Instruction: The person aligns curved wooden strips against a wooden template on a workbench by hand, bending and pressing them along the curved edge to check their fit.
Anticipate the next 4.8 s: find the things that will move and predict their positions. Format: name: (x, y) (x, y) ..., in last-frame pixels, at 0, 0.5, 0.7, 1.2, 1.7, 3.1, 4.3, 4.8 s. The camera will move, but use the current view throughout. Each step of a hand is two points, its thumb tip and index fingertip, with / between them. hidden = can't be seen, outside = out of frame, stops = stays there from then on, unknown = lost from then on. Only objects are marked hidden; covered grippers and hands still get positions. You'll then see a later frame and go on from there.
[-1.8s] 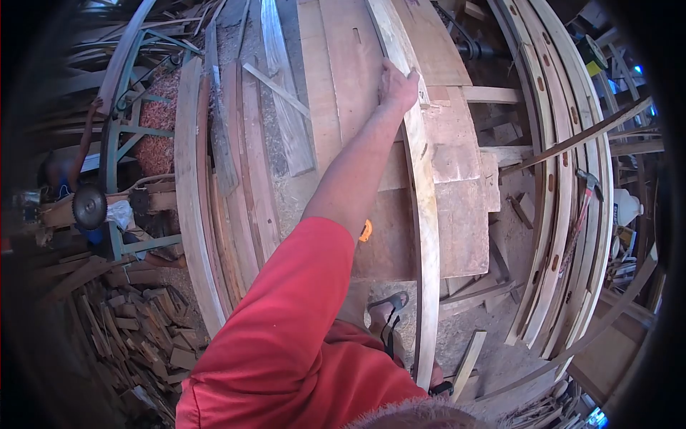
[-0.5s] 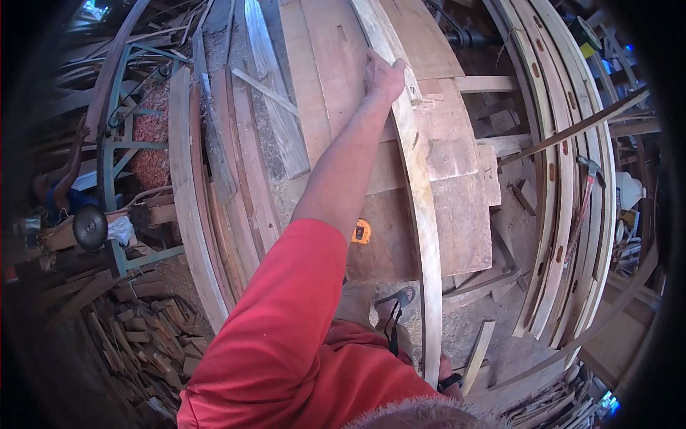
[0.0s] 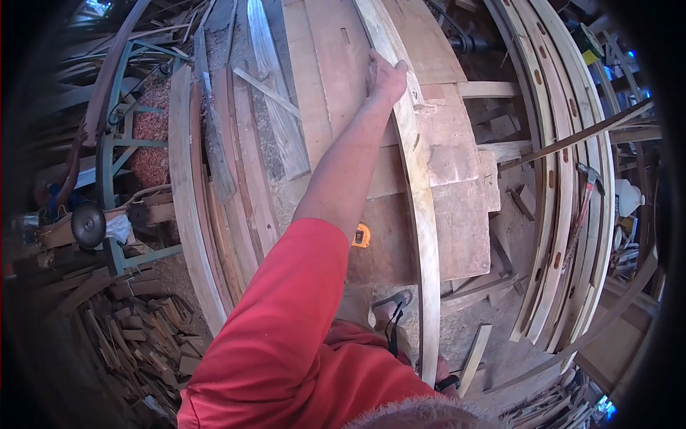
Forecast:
long pale curved wooden strip: (415, 163) (415, 158) (414, 158) (413, 153) (413, 152) (411, 142) (410, 137) (409, 147)
left hand: (403, 64)/(375, 57) (401, 60)/(371, 53) (401, 58)/(371, 52) (399, 55)/(370, 48) (399, 52)/(367, 44) (394, 43)/(362, 36) (391, 37)/(361, 32) (401, 50)/(368, 43)
right hand: (417, 363)/(424, 352) (421, 356)/(423, 350) (419, 359)/(425, 349) (418, 357)/(424, 346) (425, 345)/(421, 346) (417, 347)/(426, 332) (439, 320)/(420, 336) (434, 323)/(419, 336)

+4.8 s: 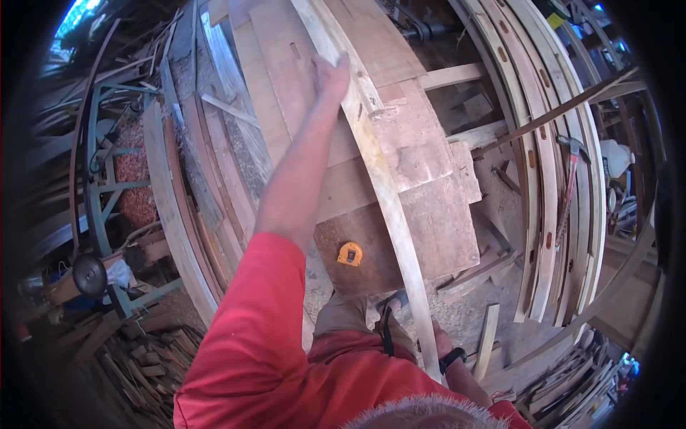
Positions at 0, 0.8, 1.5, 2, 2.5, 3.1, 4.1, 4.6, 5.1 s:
long pale curved wooden strip: (373, 156) (383, 175) (379, 169) (374, 159) (373, 155) (369, 140) (365, 132) (365, 131) (367, 138)
left hand: (349, 56)/(316, 55) (375, 120)/(343, 109) (367, 105)/(336, 97) (360, 92)/(331, 86) (355, 74)/(326, 71) (351, 71)/(323, 67) (345, 61)/(320, 60) (345, 59)/(317, 57) (348, 64)/(320, 63)
right hand: (432, 320)/(418, 334) (431, 316)/(417, 329) (431, 304)/(416, 322) (430, 295)/(412, 309) (425, 282)/(410, 291) (421, 285)/(415, 287) (426, 272)/(412, 283) (429, 277)/(414, 292) (430, 285)/(414, 300)

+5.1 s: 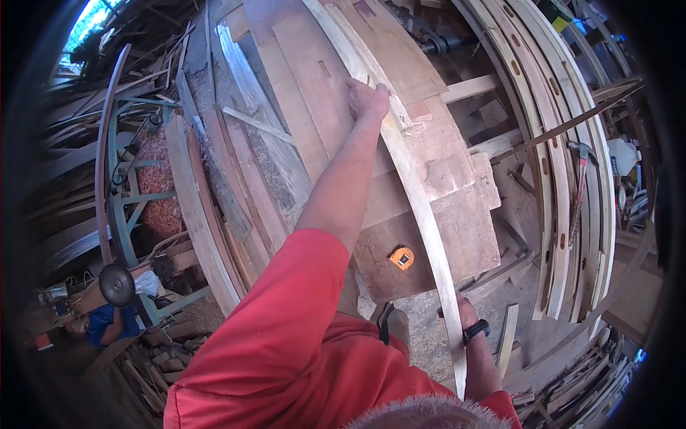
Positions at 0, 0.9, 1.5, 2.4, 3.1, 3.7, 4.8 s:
long pale curved wooden strip: (400, 154) (396, 145) (394, 143) (396, 148) (391, 136) (387, 127) (382, 116)
left hand: (379, 85)/(353, 83) (371, 69)/(331, 58) (367, 64)/(333, 55) (375, 77)/(340, 65) (367, 64)/(332, 55) (359, 54)/(326, 45) (353, 46)/(319, 38)
right hand: (457, 286)/(443, 301) (452, 296)/(443, 297) (456, 290)/(443, 302) (456, 305)/(445, 315) (454, 293)/(444, 303) (454, 280)/(448, 291) (433, 301)/(446, 268)

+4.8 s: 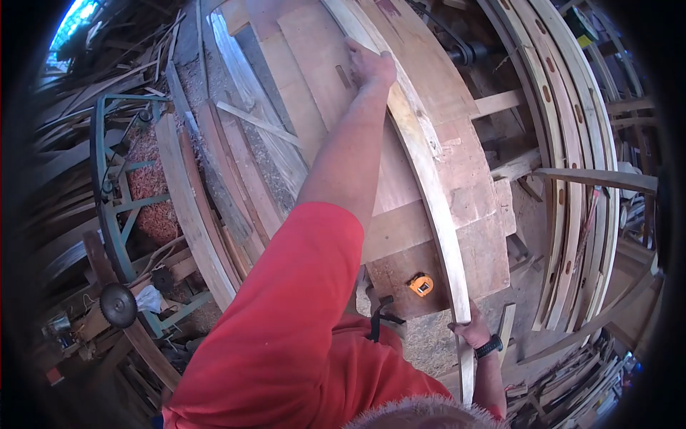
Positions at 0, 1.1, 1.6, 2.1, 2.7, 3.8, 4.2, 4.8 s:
long pale curved wooden strip: (415, 145) (415, 138) (412, 135) (408, 129) (401, 114) (392, 90) (390, 85) (389, 80)
left hand: (382, 54)/(342, 41) (378, 44)/(340, 34) (373, 34)/(339, 28) (368, 33)/(335, 24) (365, 25)/(331, 17) (355, 12)/(322, 7) (352, 7)/(319, 4) outside
right hand: (450, 328)/(463, 295) (454, 312)/(463, 283) (452, 301)/(463, 271) (409, 172)/(434, 139) (411, 153)/(429, 127) (399, 131)/(414, 106) (394, 123)/(410, 99) (388, 113)/(406, 92)

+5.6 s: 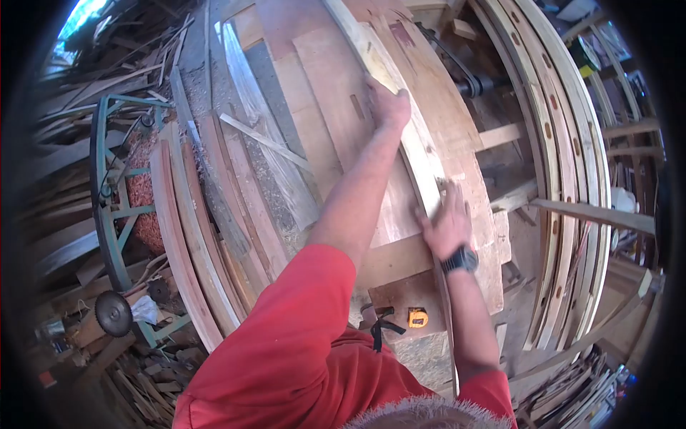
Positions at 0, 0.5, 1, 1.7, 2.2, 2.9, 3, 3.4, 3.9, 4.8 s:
long pale curved wooden strip: (418, 156) (424, 180) (422, 175) (419, 163) (417, 159) (412, 150) (412, 149) (410, 144) (416, 147) (429, 198)
left hand: (400, 90)/(362, 74) (401, 87)/(370, 77) (397, 80)/(368, 70) (391, 70)/(356, 59) (384, 58)/(352, 51) (373, 40)/(348, 32) (372, 38)/(346, 30) (370, 32)/(344, 25) (416, 109)/(375, 93) (413, 110)/(378, 102)
right hand: (424, 209)/(449, 181) (436, 243)/(457, 219) (434, 234)/(451, 214) (428, 215)/(445, 201) (423, 201)/(440, 184) (418, 184)/(436, 165) (417, 182)/(434, 162) (413, 172)/(430, 153) (411, 169)/(428, 150) (446, 304)/(462, 285)

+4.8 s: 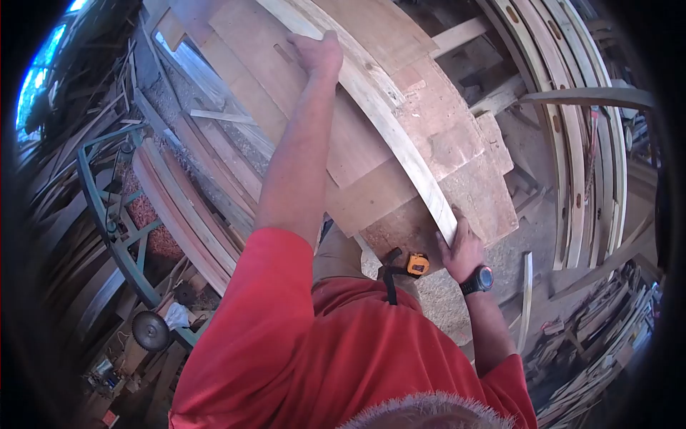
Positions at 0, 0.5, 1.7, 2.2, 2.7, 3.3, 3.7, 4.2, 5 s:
long pale curved wooden strip: (381, 118) (393, 143) (360, 91) (353, 84) (369, 98) (382, 118) (380, 115) (377, 110) (373, 105)
left hand: (332, 33)/(297, 41) (314, 23)/(302, 34) outside/(251, 12) (313, 12)/(280, 23) (372, 78)/(338, 74) (371, 74)/(333, 72) (362, 64)/(326, 64) (343, 46)/(311, 49) (318, 20)/(287, 27)
right hand: (441, 234)/(455, 208) (444, 235)/(458, 216) (416, 180)/(427, 153) (407, 169)/(417, 142) (408, 178)/(428, 141) (453, 257)/(472, 238) (448, 249)/(467, 231) (439, 230)/(457, 213) (420, 194)/(439, 182)

